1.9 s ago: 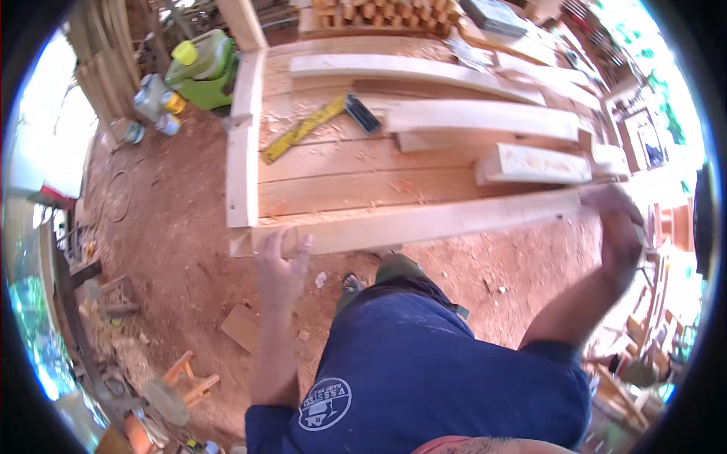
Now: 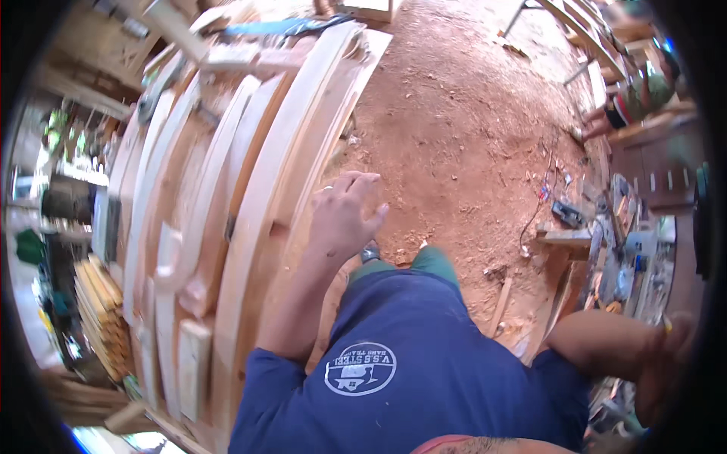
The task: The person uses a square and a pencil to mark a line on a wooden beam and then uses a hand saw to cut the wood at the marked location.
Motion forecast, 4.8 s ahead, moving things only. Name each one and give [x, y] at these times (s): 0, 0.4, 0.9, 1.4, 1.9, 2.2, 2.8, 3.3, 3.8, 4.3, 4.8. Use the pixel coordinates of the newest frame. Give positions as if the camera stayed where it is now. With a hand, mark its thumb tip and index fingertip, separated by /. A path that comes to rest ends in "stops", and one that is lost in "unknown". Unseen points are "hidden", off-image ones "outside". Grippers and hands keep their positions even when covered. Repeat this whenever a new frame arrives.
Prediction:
long wooden beam: [252, 221] [252, 221] [252, 221] [279, 137] [269, 146] [270, 123] [262, 206] [263, 195] [270, 167] [260, 205] [268, 168]
hand saw: [284, 26] [284, 26] [284, 26] [284, 26] [284, 26] [270, 34] [289, 1] [383, 10] [417, 39] [416, 43] [419, 18]
left hand: [380, 216]/[371, 188] [356, 125]/[343, 109] [359, 70]/[343, 62] [345, 61]/[319, 51] [351, 56]/[325, 56] [329, 54]/[320, 63] [318, 58]/[312, 67] [313, 60]/[309, 70] [309, 52]/[296, 73] [306, 52]/[292, 73] [313, 49]/[299, 71]

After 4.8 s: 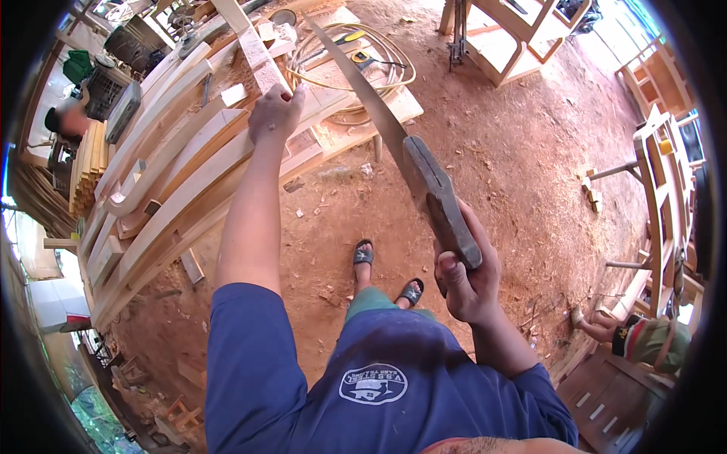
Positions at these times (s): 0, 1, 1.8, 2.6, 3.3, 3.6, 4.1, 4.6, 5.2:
long wooden beam: [187, 191] [228, 150] [227, 159] [229, 152] [193, 188] [194, 186] [188, 191] [179, 204] [181, 203]
hand saw: [394, 134] [386, 33] [384, 45] [379, 58] [369, 164] [390, 214] [357, 141] [371, 146] [387, 168]
left hand: [306, 88]/[287, 101] [308, 113]/[309, 106] [310, 128]/[301, 120] [310, 116]/[301, 110] [309, 82]/[291, 96] [303, 82]/[291, 89] [308, 85]/[294, 92] [311, 87]/[299, 94] [310, 89]/[300, 96]
right hand: [439, 262]/[454, 204] [395, 63]/[403, 63] [396, 80]/[412, 74] [386, 101]/[418, 88] [406, 250]/[417, 196] [427, 323]/[445, 266] [391, 230]/[400, 179] [416, 230]/[418, 192] [432, 259]/[435, 221]

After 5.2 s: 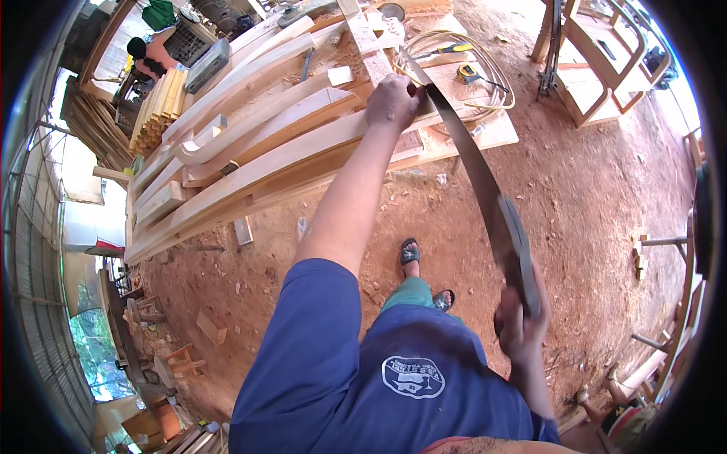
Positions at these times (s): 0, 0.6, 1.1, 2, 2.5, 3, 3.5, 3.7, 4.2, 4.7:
long wooden beam: [264, 168] [275, 159] [282, 154] [283, 154] [288, 152] [290, 152] [294, 149] [286, 155] [270, 162] [282, 155]
hand saw: [484, 187] [475, 117] [489, 216] [483, 185] [493, 238] [482, 196] [442, 88] [438, 86] [466, 151] [453, 107]
left hand: [420, 90]/[408, 94] [419, 86]/[403, 91] [415, 84]/[400, 87] [415, 85]/[399, 89] [412, 83]/[399, 87] [413, 83]/[397, 88] [415, 91]/[400, 91] [413, 120]/[400, 94] [385, 155]/[376, 93] [385, 153]/[376, 94]
right hand: [508, 286]/[518, 251] [494, 202]/[503, 168] [502, 316]/[526, 269] [500, 278]/[516, 232] [505, 339]/[527, 295] [490, 281]/[509, 235] [453, 151]/[459, 129] [454, 157]/[463, 134] [478, 230]/[490, 195] [467, 191]/[475, 161]

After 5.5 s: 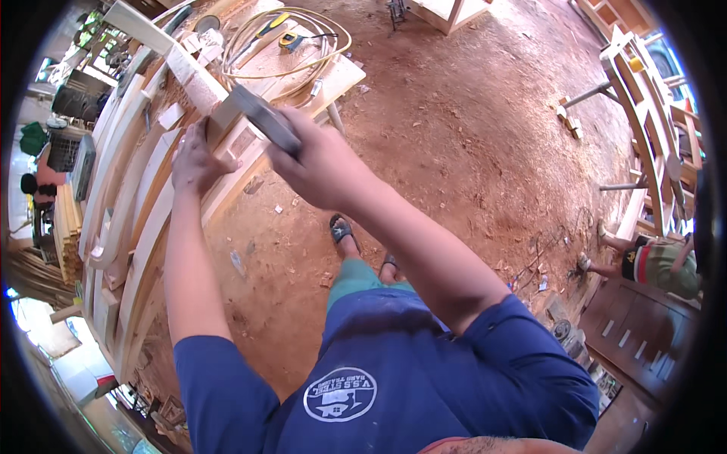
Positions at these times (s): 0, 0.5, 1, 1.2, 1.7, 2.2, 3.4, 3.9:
long wooden beam: [153, 227] [157, 223] [153, 239] [154, 239] [161, 227] [161, 219] [163, 214] [163, 213]
hand saw: [241, 96] [251, 108] [360, 208] [245, 95] [233, 89] [235, 96] [331, 187] [370, 222]
left hand: [233, 163]/[202, 116] [236, 167]/[204, 122] [235, 168]/[207, 123] [237, 156]/[208, 117] [262, 134]/[234, 103] [250, 123]/[233, 99] [249, 126]/[229, 105] [250, 126]/[228, 104]
right hand: [281, 157]/[283, 122] [295, 176]/[297, 138] [422, 287]/[414, 238] [300, 147]/[297, 123] [282, 134]/[286, 110] [283, 152]/[284, 130] [380, 256]/[374, 208] [433, 316]/[433, 266]

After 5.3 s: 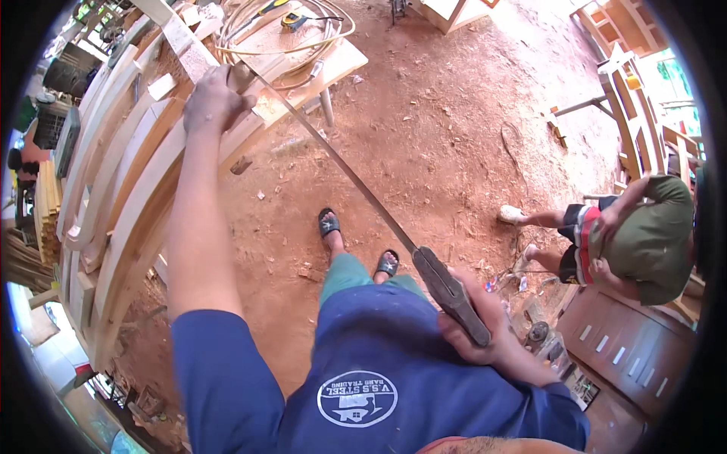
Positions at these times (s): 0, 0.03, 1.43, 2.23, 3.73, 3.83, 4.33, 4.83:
long wooden beam: [150, 179] [149, 180] [153, 180] [151, 175] [142, 198] [143, 196] [150, 192] [160, 177]
hand saw: [375, 204] [369, 201] [345, 171] [261, 72] [376, 212] [354, 183] [265, 33] outside
left hand: [247, 100]/[225, 75] [246, 101]/[224, 75] [251, 103]/[228, 80] [247, 98]/[233, 76] [252, 100]/[230, 75] [250, 100]/[229, 76] [264, 104]/[243, 80] [264, 116]/[243, 92]
right hand: [428, 302]/[429, 250] [425, 298]/[425, 245] [380, 252]/[376, 206] [293, 145]/[297, 113] [433, 311]/[438, 260] [400, 271]/[402, 217] [324, 117]/[326, 82] [404, 12]/[392, 20]

